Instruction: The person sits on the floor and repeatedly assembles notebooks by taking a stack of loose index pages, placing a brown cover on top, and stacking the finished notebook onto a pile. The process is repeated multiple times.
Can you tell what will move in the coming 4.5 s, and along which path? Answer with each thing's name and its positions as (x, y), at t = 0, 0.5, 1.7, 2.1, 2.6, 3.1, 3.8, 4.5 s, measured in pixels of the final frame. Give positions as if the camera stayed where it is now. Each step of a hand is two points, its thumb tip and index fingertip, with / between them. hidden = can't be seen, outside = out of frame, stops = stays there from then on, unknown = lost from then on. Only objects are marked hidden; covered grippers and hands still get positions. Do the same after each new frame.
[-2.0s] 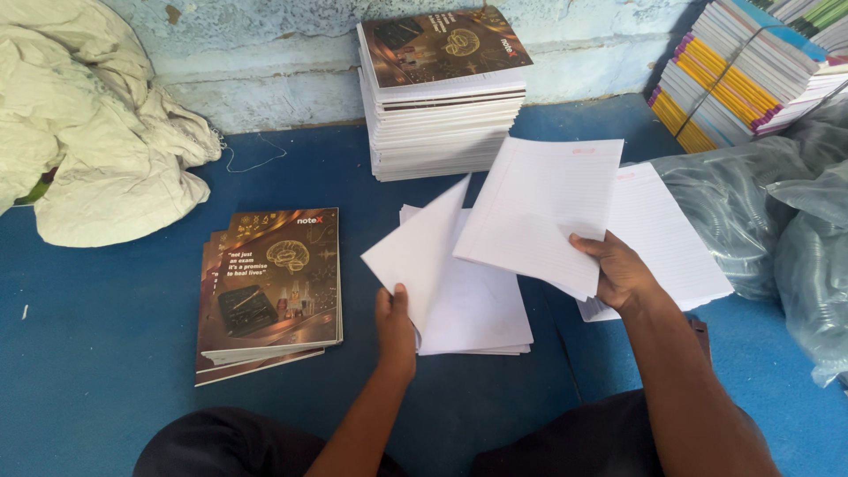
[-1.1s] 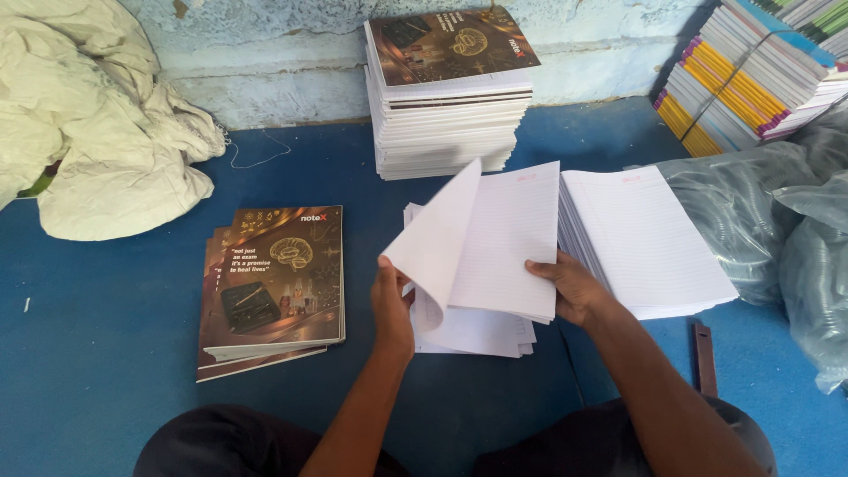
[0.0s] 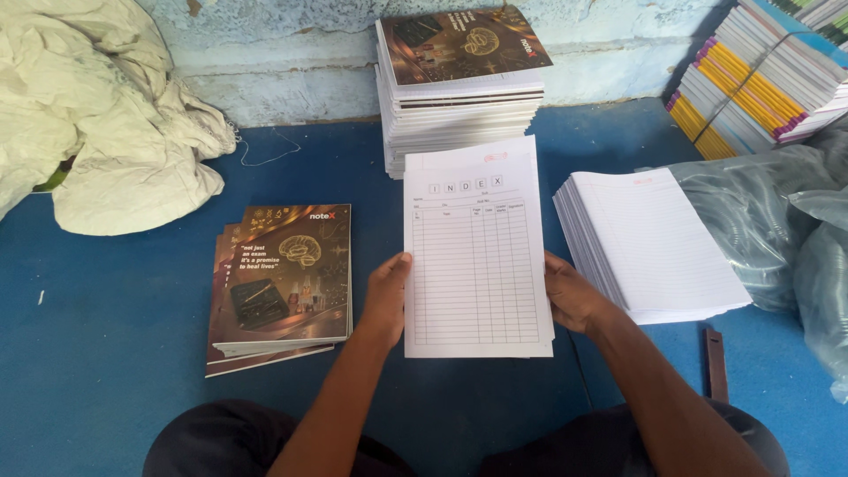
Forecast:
folded white index sheet: (477, 262) (473, 253) (470, 248) (464, 250) (455, 250) (472, 254) (470, 250) (456, 257)
left hand: (407, 256)/(425, 257) (404, 250)/(421, 249) (402, 243)/(420, 243) (420, 249)/(426, 249) (424, 259)/(425, 256) (436, 265)/(439, 255) (432, 264)/(437, 253) (421, 267)/(422, 266)
right hand: (517, 267)/(508, 252) (515, 268)/(506, 252) (512, 271)/(502, 254) (508, 277)/(497, 261) (499, 280)/(489, 260) (539, 235)/(516, 244) (561, 233)/(514, 246) (500, 279)/(493, 260)

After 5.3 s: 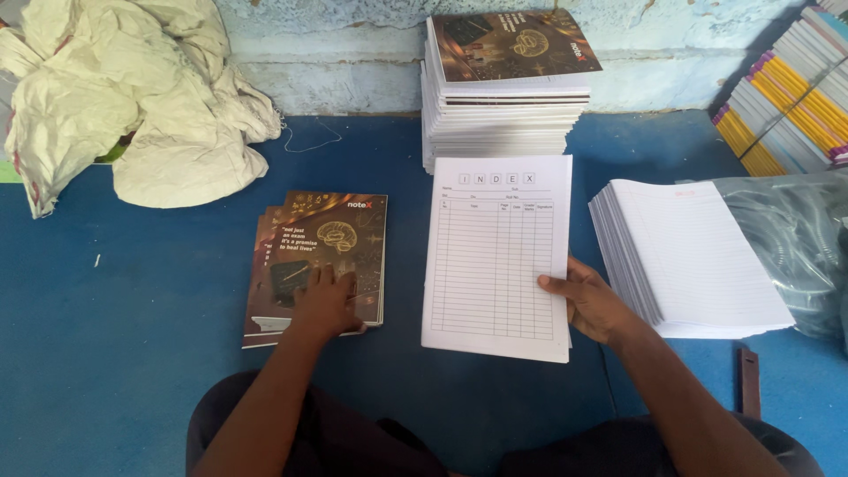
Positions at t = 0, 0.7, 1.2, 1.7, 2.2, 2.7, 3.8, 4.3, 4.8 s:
folded white index sheet: (498, 254) (502, 255) (503, 255) (503, 254) (503, 253) (514, 222) (490, 246) (465, 247) (449, 255)
brown noteX notebook cover: (327, 256) (331, 257) (332, 256) (344, 261) (340, 239) (345, 237) (357, 254) (364, 248) (377, 255)
left hand: (362, 330)/(352, 277) (353, 323)/(357, 292) (361, 304)/(359, 299) (367, 322)/(375, 296) (362, 275)/(357, 274) (368, 279)/(359, 280) (400, 303)/(378, 296) (354, 280)/(321, 270) (378, 296)/(318, 251)
right hand: (540, 280)/(535, 256) (542, 277)/(535, 259) (543, 277)/(537, 259) (543, 277)/(537, 258) (541, 277)/(536, 255) (535, 248)/(535, 232) (505, 267)/(506, 253) (484, 267)/(484, 252) (466, 276)/(464, 259)

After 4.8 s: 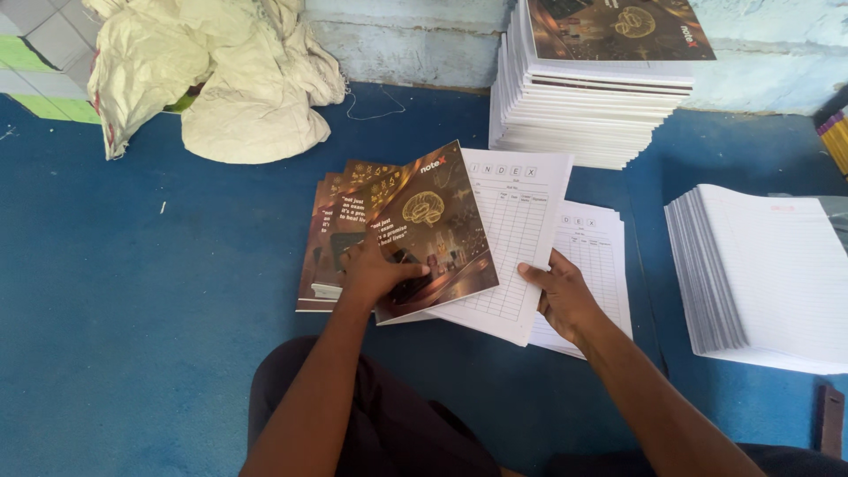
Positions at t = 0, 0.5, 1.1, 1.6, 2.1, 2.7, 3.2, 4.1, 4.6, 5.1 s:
folded white index sheet: (504, 242) (519, 232) (552, 211) (557, 211) hidden hidden hidden hidden hidden hidden
brown noteX notebook cover: (429, 233) (434, 220) (460, 229) (472, 236) (481, 240) (489, 242) (489, 240) (485, 243) (489, 260) (508, 233)
left hand: (425, 275)/(368, 222) (377, 225)/(384, 224) (392, 214)/(401, 208) (400, 215)/(410, 212) (407, 218)/(419, 216) (417, 220)/(426, 217) (425, 219)/(436, 225) (422, 226)/(436, 229) (432, 234)/(445, 238) (404, 224)/(424, 235)
right hand: (520, 266)/(517, 248) (520, 262)/(514, 243) (528, 267)/(520, 242) (528, 278)/(520, 245) (529, 281)/(525, 249) (532, 282)/(526, 253) (533, 278)/(530, 254) (540, 254)/(536, 253) (542, 274)/(533, 264) (565, 253)/(554, 238)

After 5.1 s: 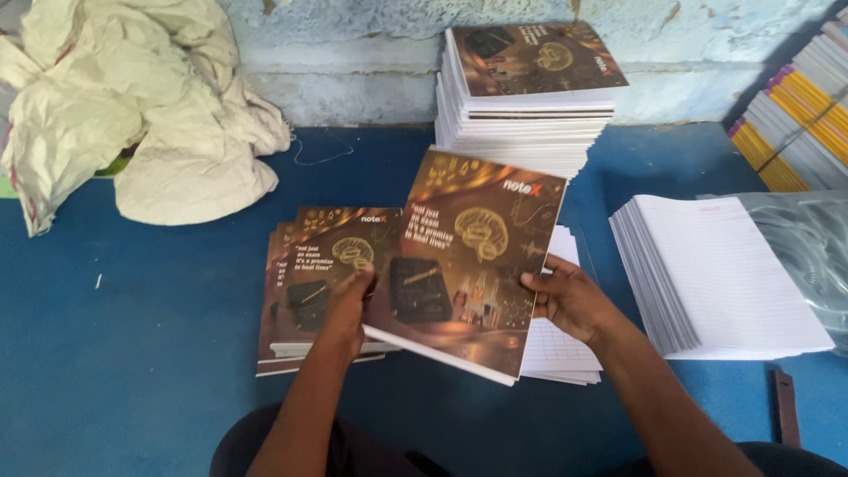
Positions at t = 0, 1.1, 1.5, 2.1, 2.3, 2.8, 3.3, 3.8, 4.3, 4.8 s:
brown noteX notebook cover: (468, 262) (558, 34) (563, 34) (546, 61) (544, 61) (542, 60) (537, 63) (540, 52) stops
left hand: (364, 266)/(386, 273) (386, 281)/(396, 296) (389, 286)/(396, 300) (391, 288)/(399, 303) (392, 289)/(399, 304) (391, 290)/(397, 303) (393, 293)/(399, 305) (393, 294)/(396, 308) (390, 281)/(397, 299) (402, 294)/(407, 299)
right hand: (525, 275)/(513, 261) (582, 72)/(574, 67) (576, 73)/(572, 69) (556, 100)/(555, 94) (559, 101)/(556, 100) (553, 96)/(551, 93) (545, 105)/(550, 125) (593, 81)/(555, 131) (612, 136)/(570, 176) (580, 222)/(562, 247)

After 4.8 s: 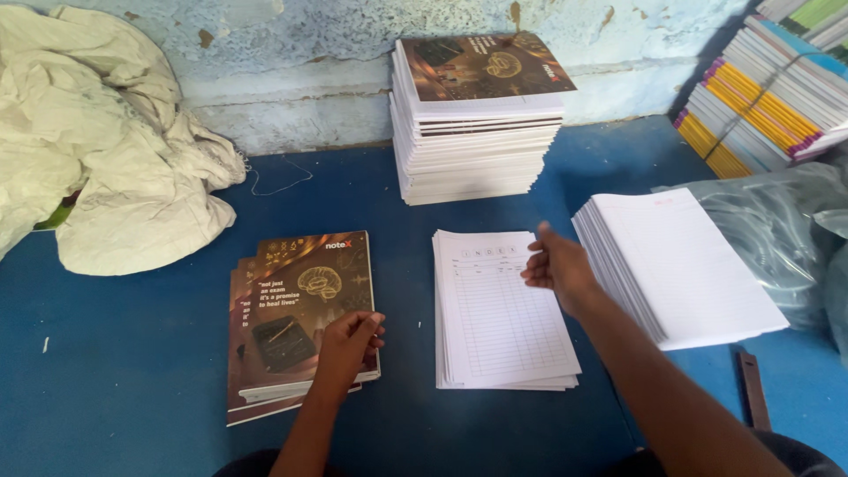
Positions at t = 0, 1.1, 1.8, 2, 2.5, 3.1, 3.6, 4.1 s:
bundle of white ruled pages: (684, 264) (684, 264) (684, 264) (684, 264) (677, 261) (675, 265) (670, 266) (662, 271)
left hand: (376, 317)/(383, 320) (440, 350)/(441, 328) (450, 378)/(451, 348) (448, 375)/(449, 345) (450, 364)/(452, 337) (450, 355)/(452, 331) (546, 287)/(545, 294) (557, 261)/(583, 276)
right hand: (545, 226)/(531, 252) (526, 301)/(527, 299) (537, 325)/(556, 322) (552, 302)/(571, 288) (621, 290)/(641, 269) (611, 282)/(625, 272) (581, 284)/(594, 280) (575, 266)/(576, 280)

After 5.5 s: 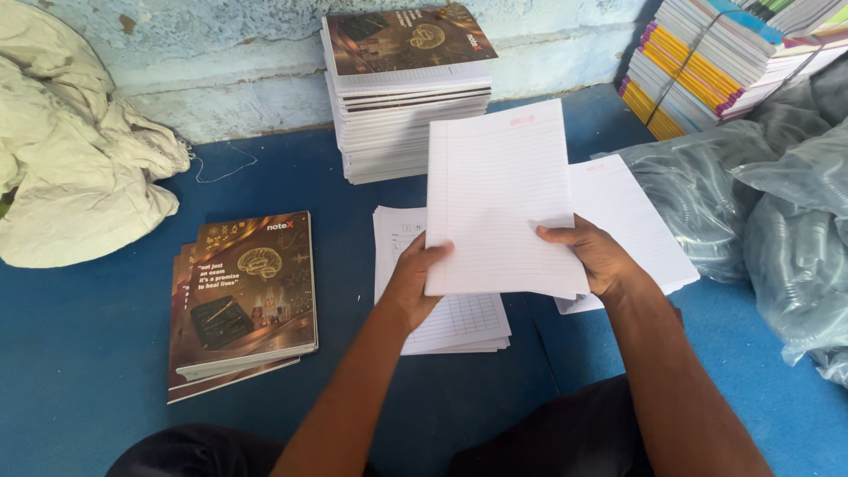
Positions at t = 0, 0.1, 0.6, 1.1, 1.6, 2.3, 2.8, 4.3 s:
bundle of white ruled pages: (501, 203) (504, 203) (508, 202) (511, 201) (513, 200) (512, 213) (494, 228) (489, 198)
folded white index sheet: (444, 305) (444, 305) (438, 283) (439, 285) (439, 287) (411, 268) (447, 299) (443, 265)
left hand: (446, 239)/(453, 227) (424, 235)/(447, 234) (465, 355)/(462, 321) (447, 328)/(447, 330) (441, 303)/(417, 324) (360, 265)/(380, 262) (434, 257)/(449, 260) (373, 249)/(387, 248)
right hand: (539, 230)/(533, 218) (542, 227)/(540, 217) (543, 226)/(546, 215) (546, 226)/(547, 216) (546, 225)/(546, 213) (536, 234)/(542, 224) (510, 249)/(521, 235) (500, 246)/(497, 236)

